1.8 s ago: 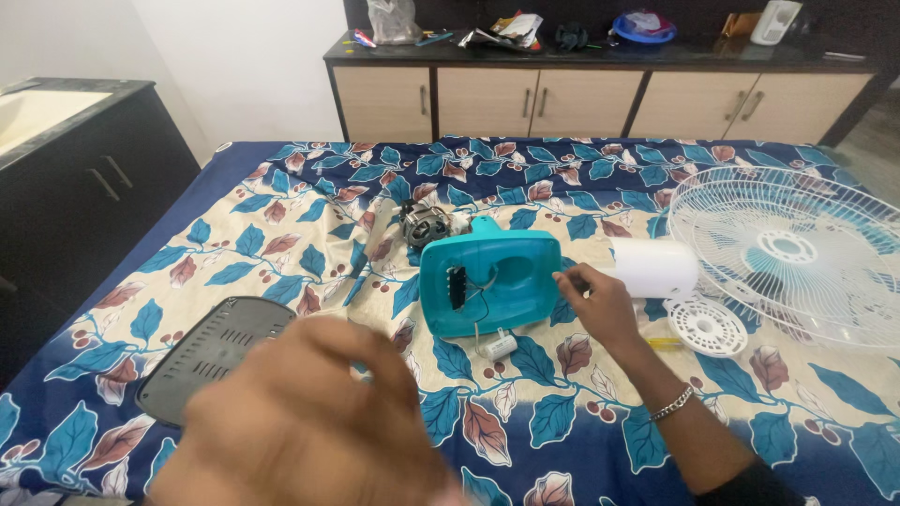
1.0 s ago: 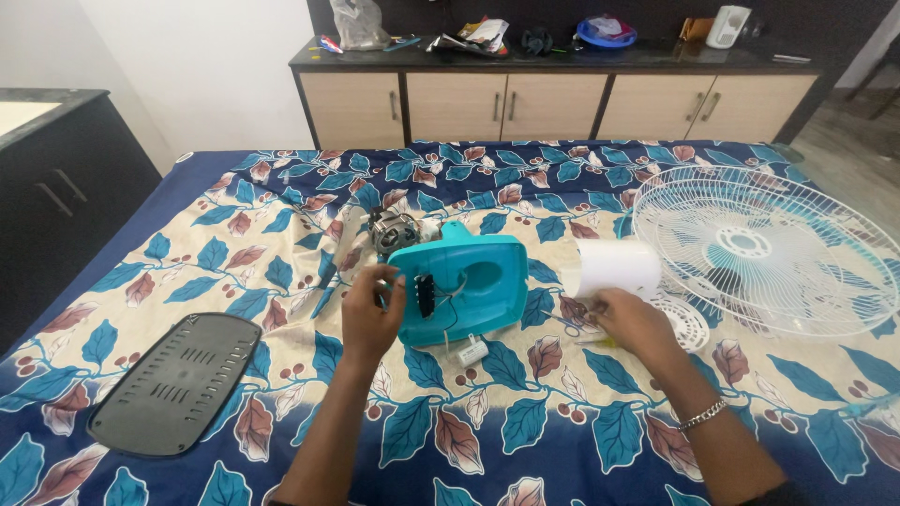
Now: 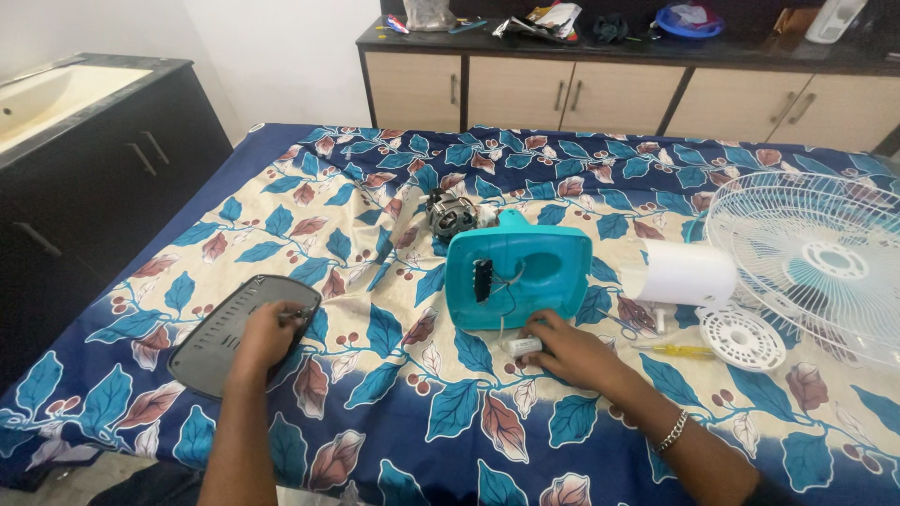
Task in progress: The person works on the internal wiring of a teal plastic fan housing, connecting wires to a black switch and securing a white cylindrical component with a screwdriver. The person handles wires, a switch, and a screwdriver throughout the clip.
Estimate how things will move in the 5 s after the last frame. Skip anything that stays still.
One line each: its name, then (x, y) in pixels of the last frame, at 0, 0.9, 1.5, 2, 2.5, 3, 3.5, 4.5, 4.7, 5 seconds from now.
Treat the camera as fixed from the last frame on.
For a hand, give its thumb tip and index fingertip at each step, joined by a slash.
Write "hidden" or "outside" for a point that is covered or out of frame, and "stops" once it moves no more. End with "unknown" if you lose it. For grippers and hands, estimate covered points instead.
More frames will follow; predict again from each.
white cylindrical capacitor: (525, 346) (528, 337) (534, 345) (545, 334) (557, 322) (570, 309) (543, 290) (522, 279) stops
left hand: (295, 320)/(299, 306) (298, 321)/(303, 308) (443, 297)/(437, 289) (560, 326)/(554, 317) (537, 359)/(551, 343) (583, 322)/(571, 292) (540, 292)/(536, 273) (513, 287)/(517, 269) (531, 297)/(515, 267) (534, 294)/(518, 263)
right hand: (527, 361)/(525, 334) (528, 351)/(532, 327) (552, 323)/(549, 314) (570, 322)/(553, 337) (576, 320)/(563, 325) (581, 314)/(573, 317) (569, 320)/(557, 313) (558, 338)/(554, 334) stops

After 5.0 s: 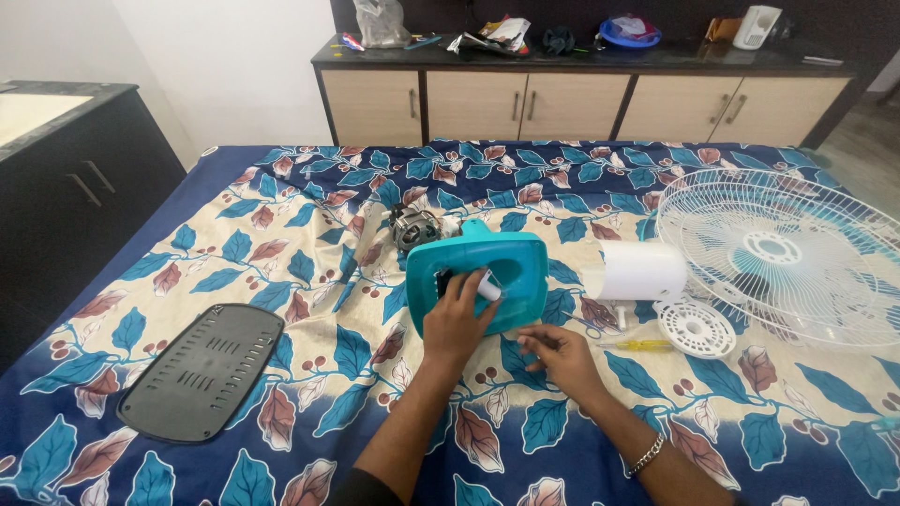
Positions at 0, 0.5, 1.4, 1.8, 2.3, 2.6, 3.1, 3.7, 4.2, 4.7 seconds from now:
left hand: (497, 301)/(480, 272) (495, 301)/(479, 272) (481, 301)/(480, 272) (473, 289)/(479, 271) stops
right hand: (526, 341)/(518, 333) (512, 307)/(511, 294) (502, 293)/(504, 279) (501, 290)/(503, 277) (499, 284)/(496, 272) (492, 285)/(493, 273) (485, 284)/(484, 277) (483, 280)/(481, 272) (479, 278)/(482, 273) (484, 282)/(497, 273)

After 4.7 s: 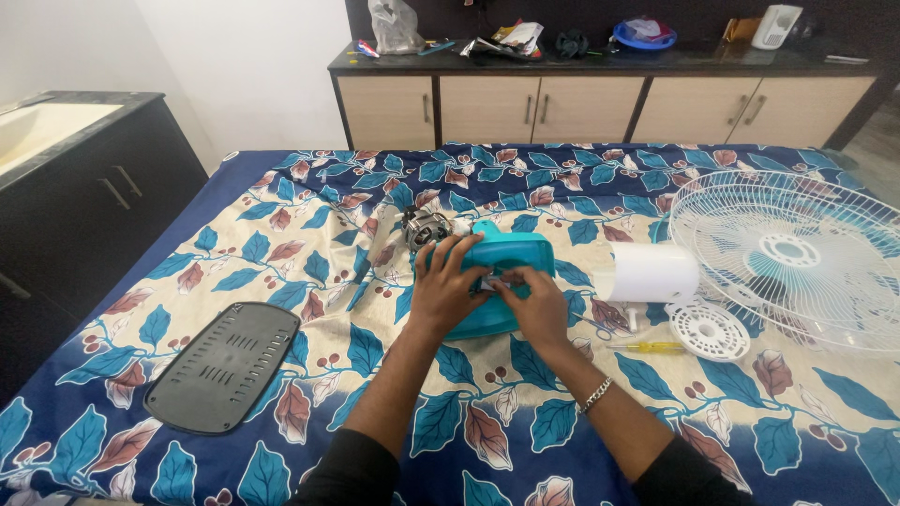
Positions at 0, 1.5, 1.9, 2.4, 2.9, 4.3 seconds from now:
yellow-handled screwdriver: (647, 346) (527, 295) (511, 304) (511, 301) (510, 300) (504, 292)
right hand: (494, 285)/(507, 276) (524, 312)/(525, 293) (506, 316)/(518, 308) (505, 308)/(517, 306) (501, 303)/(514, 295) (501, 319)/(493, 301)

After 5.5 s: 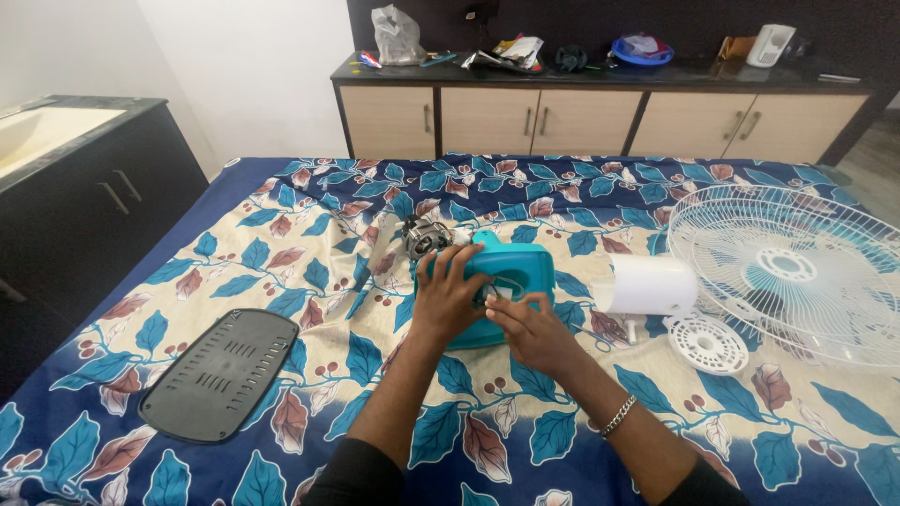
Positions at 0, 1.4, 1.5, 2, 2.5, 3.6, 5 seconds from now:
right hand: (505, 327)/(490, 315) (491, 328)/(479, 315) (501, 329)/(485, 312) (498, 336)/(480, 330) (498, 327)/(488, 320) (505, 329)/(491, 319) (506, 322)/(490, 310)

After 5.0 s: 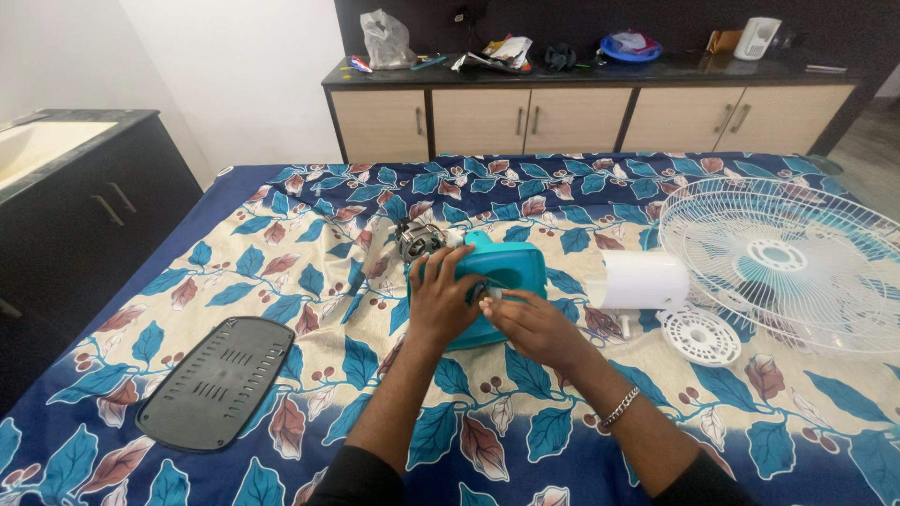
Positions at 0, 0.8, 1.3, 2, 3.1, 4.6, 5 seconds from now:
yellow-handled screwdriver: (491, 301) (498, 311) (505, 315) (595, 351) (597, 371) stops
left hand: (482, 293)/(479, 283) (484, 292)/(478, 284) (485, 294)/(479, 282) (485, 301)/(480, 281) (400, 312)/(383, 300) (278, 352)/(282, 348) (301, 326)/(300, 320)
right hand: (500, 321)/(483, 310) (486, 319)/(496, 305) (492, 327)/(506, 315) (586, 358)/(599, 348) (498, 347)/(502, 334) (467, 354)/(476, 348) (466, 354)/(474, 348)

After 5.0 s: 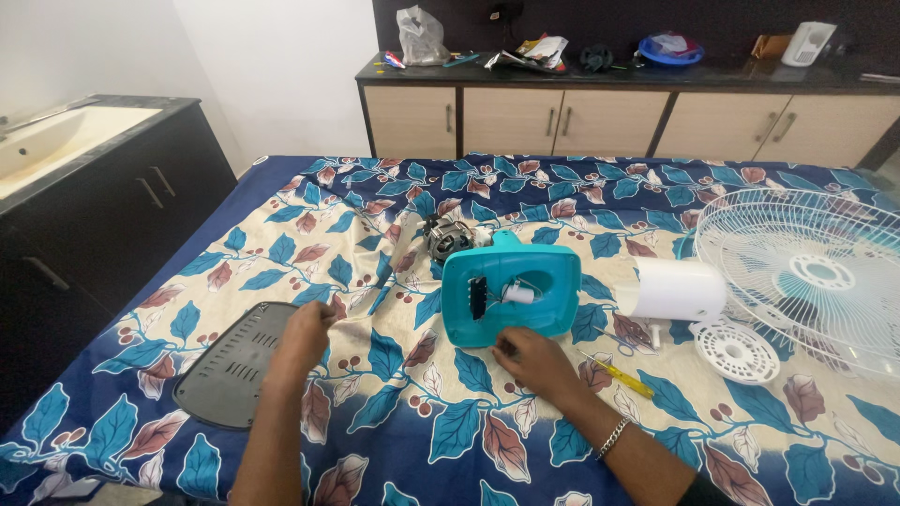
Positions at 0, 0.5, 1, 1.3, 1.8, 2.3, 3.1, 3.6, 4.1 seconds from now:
left hand: (333, 314)/(332, 308) (500, 331)/(506, 316) (490, 321)/(471, 304) (485, 292)/(442, 271) (476, 297)/(451, 276) (478, 301)/(451, 279) (481, 304)/(461, 284) stops
right hand: (493, 351)/(501, 346) (511, 332)/(502, 326) (513, 329)/(504, 326) (507, 333)/(499, 327) (510, 331)/(503, 326) (508, 325)/(502, 326) (506, 316)/(493, 320) (506, 315)/(493, 319) (495, 326)/(486, 327)

